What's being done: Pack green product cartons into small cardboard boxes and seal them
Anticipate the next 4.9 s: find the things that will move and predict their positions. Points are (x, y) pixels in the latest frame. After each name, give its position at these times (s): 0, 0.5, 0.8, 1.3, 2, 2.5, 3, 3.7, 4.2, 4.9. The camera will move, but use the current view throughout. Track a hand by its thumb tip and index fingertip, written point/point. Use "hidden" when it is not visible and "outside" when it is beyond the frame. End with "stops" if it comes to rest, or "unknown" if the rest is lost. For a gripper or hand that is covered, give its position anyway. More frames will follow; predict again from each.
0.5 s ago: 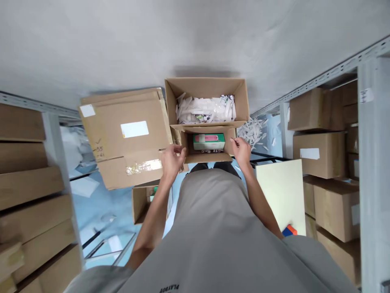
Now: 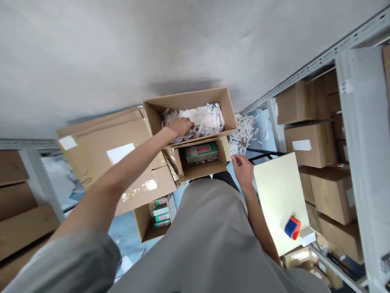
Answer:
small cardboard box: (202, 157) (202, 157) (204, 157) (207, 156) (202, 157) (204, 157) (204, 157) (280, 198) (292, 207) (287, 204)
handful of shredded white paper: hidden hidden (182, 121) (195, 139) (210, 159) (210, 159) (212, 162) (272, 202) (285, 211) hidden
handful of shredded white paper: hidden hidden hidden hidden (188, 125) (198, 157) (204, 166) (277, 199) (294, 211) hidden
right hand: (233, 156)/(231, 159) (238, 157)/(235, 161) (228, 151)/(227, 153) (228, 153)/(226, 153) (232, 165)/(231, 166) (225, 154)/(225, 153) (230, 157)/(229, 159) (292, 218)/(290, 218) (297, 224)/(299, 220) (294, 221)/(296, 216)

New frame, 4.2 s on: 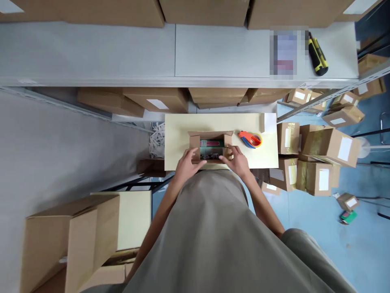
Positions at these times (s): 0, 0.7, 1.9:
left hand: (201, 160)/(197, 150) (192, 151)/(193, 151) (196, 146)/(195, 142)
right hand: (224, 155)/(226, 147) (227, 151)/(225, 145) (244, 144)/(247, 141)

